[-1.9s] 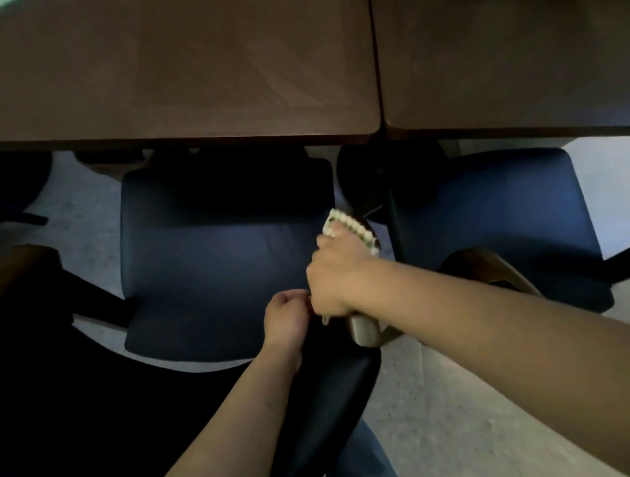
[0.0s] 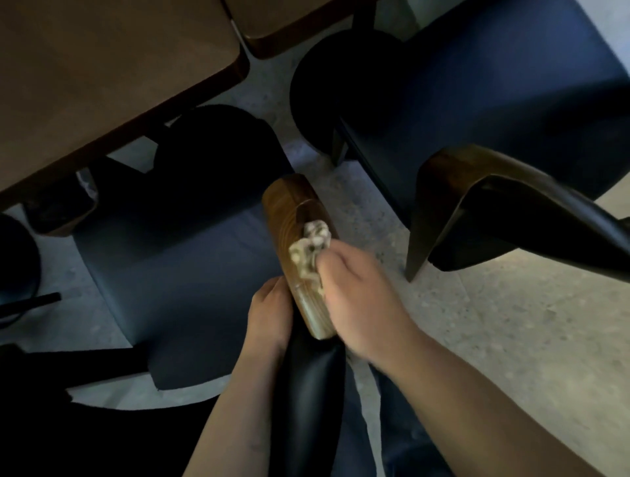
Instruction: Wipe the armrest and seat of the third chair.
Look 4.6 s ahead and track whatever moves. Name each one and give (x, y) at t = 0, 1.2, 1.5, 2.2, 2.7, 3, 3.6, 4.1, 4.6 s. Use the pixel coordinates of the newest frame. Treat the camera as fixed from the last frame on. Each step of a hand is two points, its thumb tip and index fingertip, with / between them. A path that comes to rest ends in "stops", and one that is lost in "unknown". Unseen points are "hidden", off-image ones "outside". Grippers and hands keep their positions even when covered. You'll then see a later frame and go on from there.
green and cream checkered cloth: (309, 252) (336, 245) (310, 192) (272, 254) (275, 344) (267, 378) (268, 387) (246, 451) outside
black padded chair with wooden armrests: (192, 320) (192, 320) (192, 320) (187, 331) (164, 408) (139, 443) (139, 473) outside outside
left hand: (284, 280)/(305, 284) (278, 197)/(288, 214) (266, 205)/(263, 218) (270, 287)/(298, 294) (262, 390)/(263, 457) outside outside outside outside
right hand: (317, 250)/(304, 281) (330, 223)/(321, 226) (305, 182)/(297, 193) (258, 230)/(260, 238) (273, 333)/(275, 319) (270, 360)/(302, 380) (263, 371)/(318, 384) (235, 451)/(288, 437) (138, 466)/outside

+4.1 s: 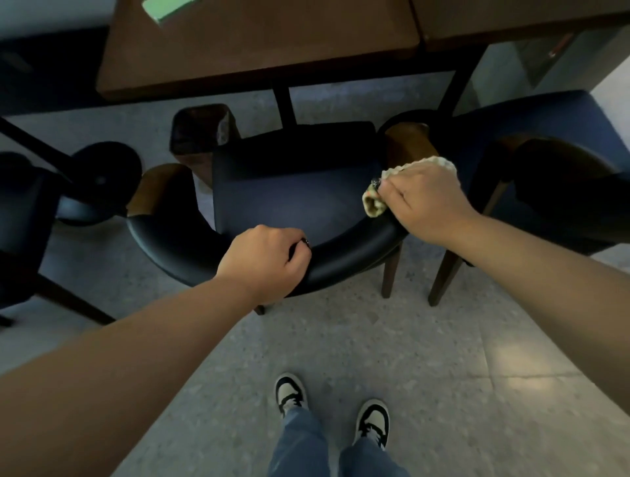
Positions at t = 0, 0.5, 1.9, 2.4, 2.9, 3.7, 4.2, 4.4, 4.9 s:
green and cream checkered cloth: (375, 198) (356, 182) (289, 190) (294, 177) (315, 175) (280, 194) (434, 119) (430, 155) (393, 204)
left hand: (299, 239)/(294, 256) (284, 211)/(283, 204) (264, 201)/(264, 185) (280, 218)/(276, 196) (262, 201)/(261, 191) (256, 196)/(269, 191) (285, 211)/(289, 208) (286, 207)/(293, 213) (269, 199)/(283, 212)
right hand: (382, 178)/(397, 204) (365, 135)/(339, 150) (316, 164)/(311, 158) (325, 157)/(322, 149) (369, 120)/(362, 117) (275, 202)/(283, 173) (432, 134)/(438, 112) (423, 170)/(434, 152) (388, 216)/(385, 197)

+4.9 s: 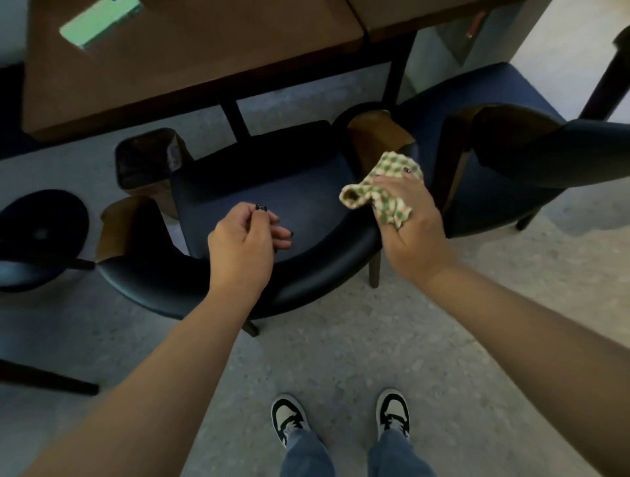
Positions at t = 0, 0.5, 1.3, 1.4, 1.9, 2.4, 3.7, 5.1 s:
green and cream checkered cloth: (384, 189) (321, 256) (141, 246) (96, 228) (116, 211) (140, 189) (139, 244) (169, 256)
left hand: (257, 210)/(275, 220) (141, 265)/(152, 256) (106, 279)/(126, 271) (112, 275)/(125, 267) (95, 274)/(110, 265) (107, 208)/(111, 207) (104, 206)/(107, 206) (112, 224)/(130, 231)
right hand: (381, 202)/(374, 184) (309, 278)/(301, 251) (84, 268)/(83, 241) (85, 245)/(96, 225) (93, 226)/(100, 204) (123, 196)/(123, 207) (144, 255)/(119, 259) (180, 253)/(153, 248)

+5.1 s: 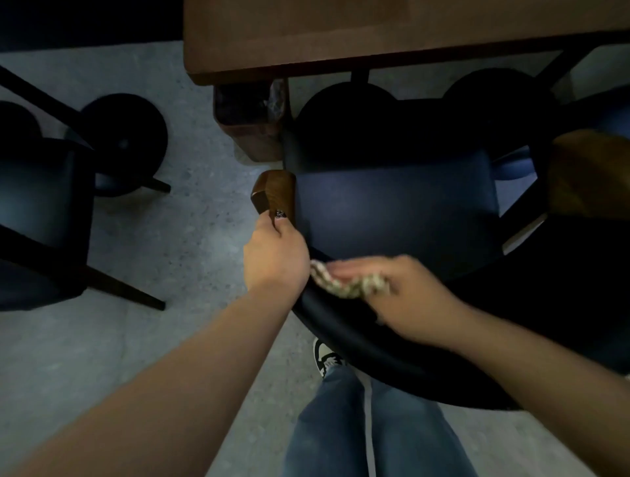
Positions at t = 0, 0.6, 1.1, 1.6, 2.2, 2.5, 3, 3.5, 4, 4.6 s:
green and cream checkered cloth: (349, 283) (333, 249) (346, 279) (359, 305) (576, 232) (550, 236) (433, 296) (312, 222) (379, 269) (450, 269)
left hand: (274, 215)/(282, 219) (274, 214)/(282, 221) (274, 214)/(277, 221) (292, 264)/(261, 255) (290, 262)/(269, 256) stops
right hand: (364, 285)/(330, 266) (340, 258)/(341, 272) (362, 293)/(342, 289) (376, 314)/(358, 308) (609, 238)/(600, 245) (575, 237)/(560, 244) (453, 302)/(438, 303) (322, 238)/(306, 235) (371, 269)/(385, 278) (457, 274)/(463, 271)

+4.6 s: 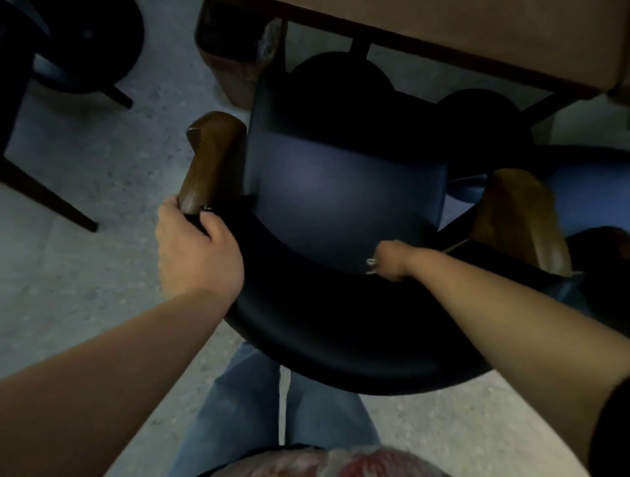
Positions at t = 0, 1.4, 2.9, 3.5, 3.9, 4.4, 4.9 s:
green and cream checkered cloth: (372, 265) (279, 232) (224, 300) (201, 319) (205, 240) (233, 217) (211, 252)
left hand: (202, 210)/(185, 197) (201, 209)/(183, 194) (196, 233)/(220, 277) (183, 178)/(205, 239) (203, 161)/(190, 195) (200, 173)/(194, 201) (205, 178)/(210, 207)
right hand: (375, 270)/(383, 270) (258, 237)/(251, 227) (225, 293)/(234, 316) (195, 341)/(201, 295) (192, 254)/(184, 231) (245, 240)/(234, 219) (222, 275)/(206, 253)

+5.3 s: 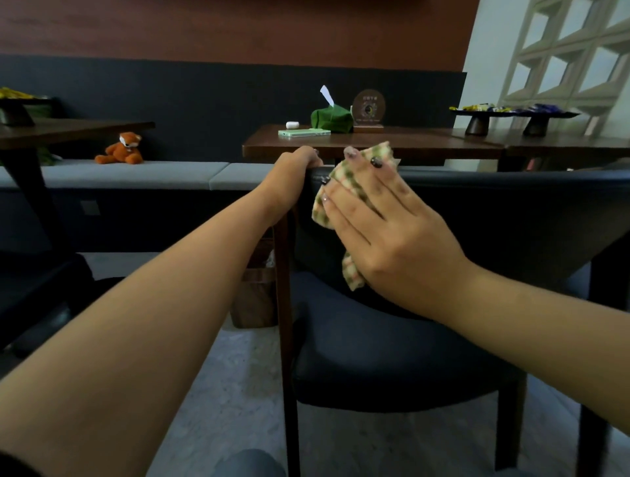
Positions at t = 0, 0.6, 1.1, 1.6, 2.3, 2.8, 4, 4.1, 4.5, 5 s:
green and cream checkered cloth: (349, 192) (343, 295) (372, 216) (474, 204) outside (594, 229) outside outside outside (618, 246)
left hand: (317, 157)/(323, 172) (317, 157)/(320, 171) (320, 156)/(323, 171) (413, 158)/(417, 182) outside outside/(625, 202) (619, 172)/(581, 187) (618, 170)/(580, 186) (623, 169)/(583, 185) (616, 165)/(584, 181)
right hand: (351, 214)/(340, 183) (356, 330)/(351, 317) (373, 251)/(355, 231) (465, 247)/(450, 224) outside (579, 232)/(576, 228) outside outside outside (616, 251)/(622, 226)

